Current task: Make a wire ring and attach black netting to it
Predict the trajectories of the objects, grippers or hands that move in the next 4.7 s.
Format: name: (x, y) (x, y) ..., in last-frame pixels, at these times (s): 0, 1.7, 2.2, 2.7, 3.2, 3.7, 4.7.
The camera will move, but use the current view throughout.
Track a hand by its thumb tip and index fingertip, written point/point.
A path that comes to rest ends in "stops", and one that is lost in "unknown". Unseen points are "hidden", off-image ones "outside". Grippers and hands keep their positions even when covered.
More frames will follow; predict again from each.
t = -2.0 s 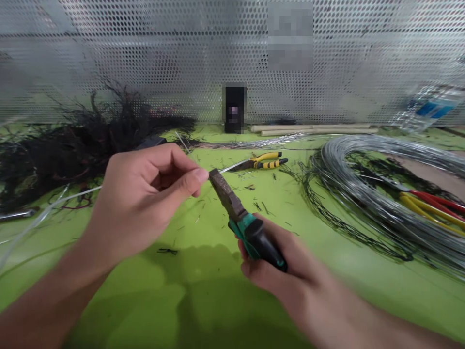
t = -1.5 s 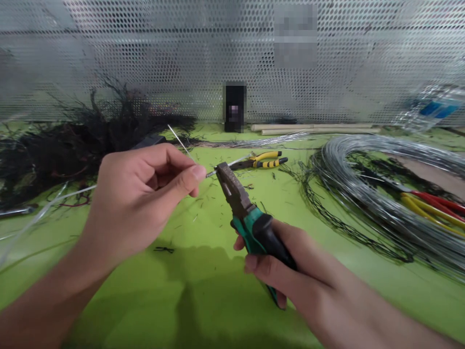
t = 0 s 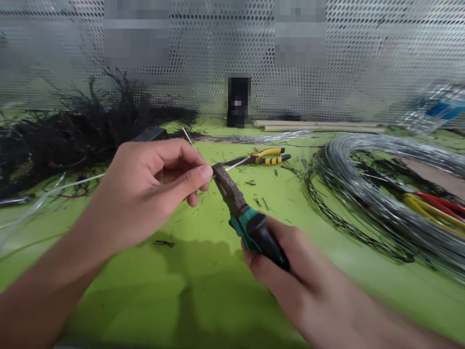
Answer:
green-handled combination pliers: (247, 219) (253, 227) (253, 225) (252, 224) (253, 219) (247, 223) (245, 223)
left hand: (211, 172)/(211, 183) (212, 187)/(207, 190) (193, 190)/(196, 195) (208, 177)/(216, 178) (199, 180)/(220, 180) (218, 180)/(212, 196) (191, 192)/(193, 200)
right hand: (253, 248)/(252, 258) (269, 261)/(260, 266) (270, 264)/(262, 268) (266, 261)/(257, 263) (262, 252)/(258, 257) (261, 257)/(257, 261) (261, 260)/(251, 260)

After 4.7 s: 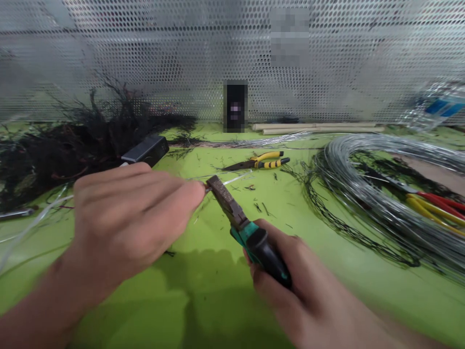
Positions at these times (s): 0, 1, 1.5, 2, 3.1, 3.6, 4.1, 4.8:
green-handled combination pliers: (246, 231) (250, 230) (246, 227) (246, 227) (253, 231) (253, 227) (253, 224) (247, 228)
silver wire ring: (206, 189) (210, 185) (209, 185) (211, 184) (215, 187) (214, 186) (218, 183) (210, 186)
left hand: (190, 202)/(192, 211) (204, 185)/(215, 174) (197, 169)/(209, 182) (217, 187)/(205, 208) (206, 197)/(208, 209) (213, 188)/(216, 199) (206, 192)/(219, 193) (218, 201)/(214, 205)
right hand: (262, 269)/(252, 269) (264, 266)/(269, 273) (253, 267)/(263, 269) (261, 266)/(260, 270) (262, 273)/(262, 273) (260, 264)/(261, 268) (262, 260)/(259, 265) (266, 268)/(264, 272)

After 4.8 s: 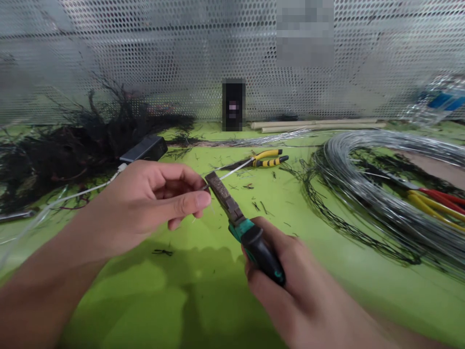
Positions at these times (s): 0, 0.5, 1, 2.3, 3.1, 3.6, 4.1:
left hand: (212, 201)/(209, 205) (189, 199)/(196, 204) (204, 187)/(207, 207) (205, 176)/(202, 207) (201, 190)/(193, 204) (203, 190)/(201, 213) (203, 187)/(210, 186)
right hand: (261, 267)/(259, 271) (260, 267)/(253, 269) (256, 265)/(254, 269) stops

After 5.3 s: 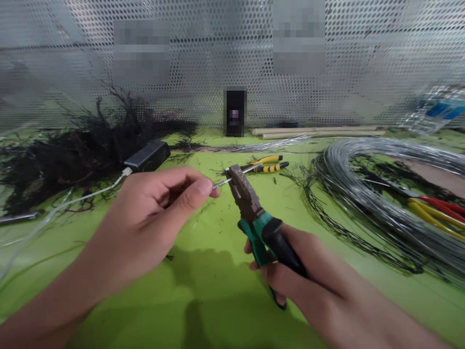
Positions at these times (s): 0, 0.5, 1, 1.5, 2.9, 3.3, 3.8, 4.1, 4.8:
green-handled combination pliers: (260, 227) (255, 235) (249, 232) (249, 233) (248, 234) (249, 225) (241, 233) (241, 232) (243, 228)
silver wire ring: (217, 184) (210, 182) (208, 183) (206, 185) (204, 186) (211, 180) (199, 189) (199, 190) (203, 183)
left hand: (214, 183)/(203, 210) (201, 173)/(190, 210) (209, 188)/(208, 204) (190, 197)/(198, 203) (204, 189)/(208, 195) (199, 188)/(210, 188) (205, 187)/(200, 214) (206, 204)/(205, 207) (195, 190)/(196, 196)
right hand: (266, 256)/(255, 263) (264, 272)/(266, 275) (258, 268)/(255, 266) (259, 271)/(259, 275) (254, 268)/(258, 267) (255, 261)/(261, 263) (252, 274)/(255, 270) (253, 270)/(256, 267) (255, 263)/(262, 265)

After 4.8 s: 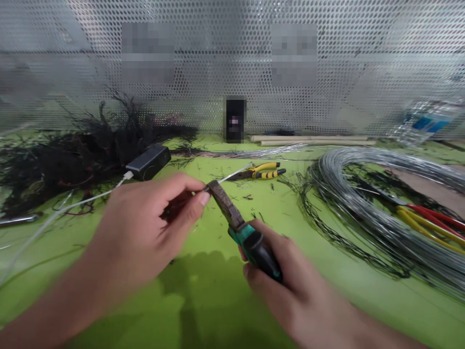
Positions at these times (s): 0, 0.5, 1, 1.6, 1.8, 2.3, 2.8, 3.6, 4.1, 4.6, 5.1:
green-handled combination pliers: (243, 233) (284, 237) (254, 234) (242, 242) (243, 239) (265, 241) (251, 213) (254, 206) (259, 209) (268, 219) (306, 238)
silver wire ring: (206, 189) (203, 187) (207, 188) (210, 192) (208, 191) (198, 182) (192, 183) (191, 184) (184, 183) (181, 219) (174, 224)
left hand: (199, 196)/(200, 201) (199, 194)/(206, 205) (192, 197)/(202, 200) (193, 203)/(200, 214) (197, 200)/(201, 213) (189, 189)/(196, 196) (197, 199)/(200, 208) (208, 207)/(209, 219) (212, 212)/(211, 226) (235, 236)/(228, 207) (215, 246)/(215, 238)
right hand: (255, 267)/(261, 269) (298, 256)/(306, 269) (263, 263)/(250, 258) (250, 271)/(240, 258) (248, 268)/(240, 253) (279, 276)/(256, 253) (263, 236)/(269, 183) (263, 228)/(273, 179) (268, 224)/(272, 181) (284, 233)/(271, 204) (278, 175)/(267, 162)

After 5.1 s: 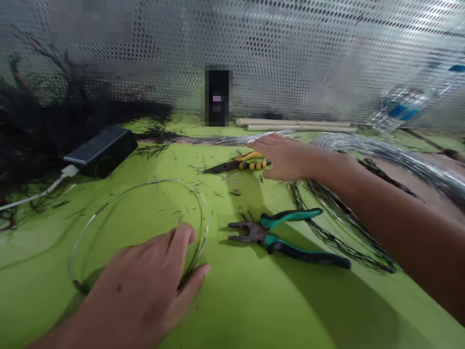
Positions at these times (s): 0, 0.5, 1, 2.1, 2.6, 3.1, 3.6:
yellow-handled needle-nose pliers: (243, 163) (291, 135) (255, 199) (233, 233) (232, 239) (232, 245) (236, 246)
silver wire ring: (139, 240) (151, 227) (141, 200) (142, 200) (144, 195) (139, 205) (160, 199)
left hand: (197, 260)/(196, 250) (200, 248)/(198, 267) (162, 231)/(180, 242) (155, 241)/(146, 283) (146, 239)/(147, 274) (144, 245)/(136, 300) (147, 240)/(152, 273)
right hand: (267, 167)/(255, 152) (292, 160)/(268, 169) (258, 227)/(249, 179) (258, 242)/(252, 204) (264, 247)/(256, 206) (265, 242)/(254, 211) (271, 236)/(249, 221)

